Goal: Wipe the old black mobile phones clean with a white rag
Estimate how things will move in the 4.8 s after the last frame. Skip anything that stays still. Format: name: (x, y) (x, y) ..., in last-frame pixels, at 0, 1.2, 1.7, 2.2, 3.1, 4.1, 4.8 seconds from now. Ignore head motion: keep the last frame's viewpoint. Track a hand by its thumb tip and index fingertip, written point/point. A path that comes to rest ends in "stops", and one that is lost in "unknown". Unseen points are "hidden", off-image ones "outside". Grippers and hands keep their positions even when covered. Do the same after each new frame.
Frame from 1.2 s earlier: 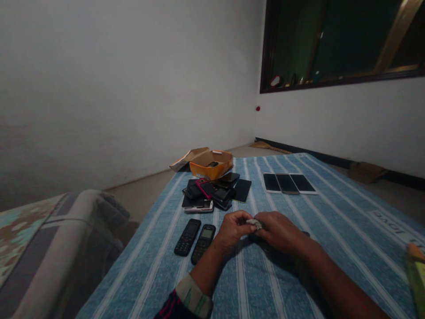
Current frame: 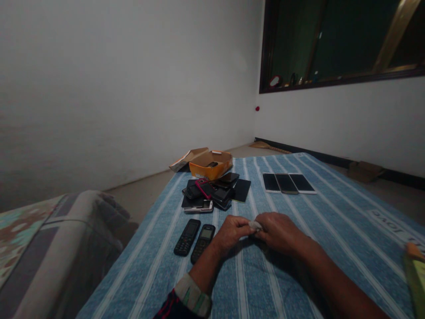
white rag: (255, 226) (257, 227) (256, 224) (255, 225) (259, 224) (258, 225) (266, 227)
right hand: (258, 231)/(259, 233) (258, 233)/(261, 234) (259, 234)/(259, 232) (260, 231)/(259, 230) (263, 229)/(261, 232) (262, 228)/(261, 235) (272, 231)/(270, 238)

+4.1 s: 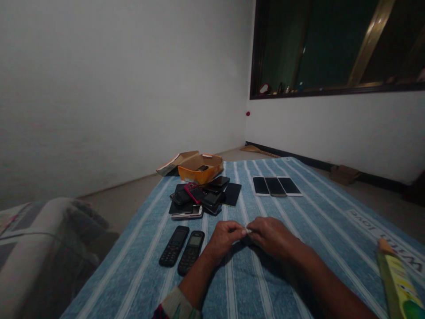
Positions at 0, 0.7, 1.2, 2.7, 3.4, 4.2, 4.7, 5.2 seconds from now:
white rag: (248, 230) (257, 232) (252, 232) (280, 236) (258, 234) (280, 233) (282, 234) (271, 232)
black smartphone: (250, 237) (254, 238) (253, 240) (266, 242) (257, 241) (266, 241) (266, 240) (262, 239)
right hand: (252, 233)/(252, 241) (262, 236)/(261, 243) (256, 235)/(256, 241) (288, 242)/(287, 252) (264, 239)/(262, 242) (285, 237)/(281, 243) (287, 238)/(287, 249) (276, 236)/(274, 242)

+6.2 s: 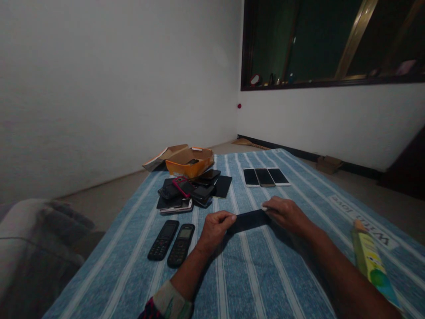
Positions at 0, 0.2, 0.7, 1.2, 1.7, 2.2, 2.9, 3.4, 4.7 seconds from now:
white rag: (265, 208) (265, 207) (251, 214) (264, 209) (263, 209) (249, 221) (261, 221) (269, 217) (269, 222)
black smartphone: (250, 221) (250, 220) (246, 223) (250, 221) (249, 222) (249, 233) (253, 239) (255, 228) (253, 226)
left hand: (236, 217)/(236, 224) (236, 217)/(237, 223) (237, 218)/(237, 225) (237, 218)/(237, 225) (237, 219)/(237, 228) (240, 232)/(243, 235) (244, 254)/(250, 253) (253, 244)/(257, 244) (246, 243)/(244, 225)
right hand: (268, 211)/(261, 209) (268, 210)/(259, 208) (256, 214)/(249, 215) (266, 212)/(258, 211) (263, 206)/(260, 213) (251, 221)/(251, 230) (266, 221)/(261, 220) (275, 227)/(266, 217) (268, 239)/(259, 227)

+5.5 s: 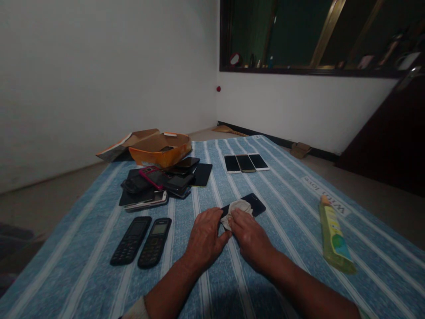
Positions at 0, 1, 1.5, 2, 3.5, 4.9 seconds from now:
white rag: (238, 212) (234, 204) (246, 202) (236, 200) (245, 196) (244, 193)
black smartphone: (247, 206) (249, 205) (234, 215) (249, 206) (231, 217) (235, 214)
left hand: (228, 231)/(226, 214) (227, 230)/(223, 208) stops
right hand: (236, 231)/(225, 220) (233, 220)/(223, 210) (244, 216)/(235, 207) (233, 215)/(225, 207) (233, 207)/(230, 209) (244, 202)/(239, 202)

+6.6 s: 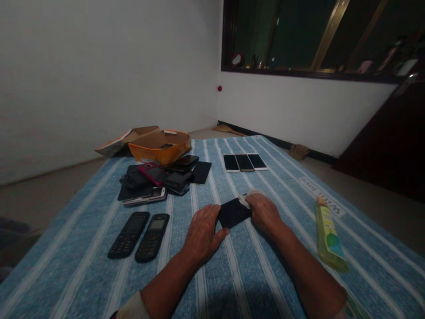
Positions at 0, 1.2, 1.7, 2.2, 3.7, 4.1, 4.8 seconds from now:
white rag: (248, 198) (263, 197) (252, 201) (222, 215) stops
yellow-green spray bottle: (329, 235) (329, 235) (329, 235) (329, 235) (287, 261) (274, 264) (274, 269)
left hand: (224, 229)/(224, 209) (224, 229)/(223, 209) (228, 227)/(223, 204) (226, 217)/(225, 201) stops
right hand: (252, 204)/(245, 204) (263, 190)/(260, 188) (254, 195)/(252, 191) (227, 209)/(222, 209) (258, 224)/(249, 192) (246, 227)/(233, 199) (247, 224)/(236, 197)

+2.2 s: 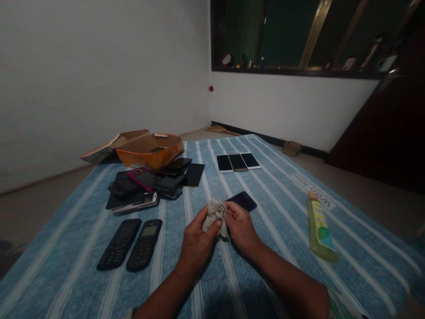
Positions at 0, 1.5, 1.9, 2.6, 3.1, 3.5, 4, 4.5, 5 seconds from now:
white rag: (216, 217) (216, 216) (217, 216) (217, 216) (216, 216) (215, 217) (224, 220) stops
yellow-green spray bottle: (320, 228) (280, 258) (266, 263) (267, 267) (274, 263) (328, 234) (330, 237) stops
left hand: (220, 219)/(218, 204) (216, 219)/(219, 214) (217, 220)/(220, 214) (218, 221)/(219, 213) (216, 220)/(218, 215) (217, 220)/(218, 215) (227, 225)/(226, 217) (227, 223)/(225, 217) (225, 220)/(220, 214)
right hand: (220, 211)/(215, 211) (252, 224)/(242, 193) (240, 228)/(225, 201) (241, 224)/(229, 199) (247, 217)/(240, 191) (311, 197)/(310, 193) (228, 243)/(218, 215) (226, 230)/(217, 219) (227, 224)/(219, 220)

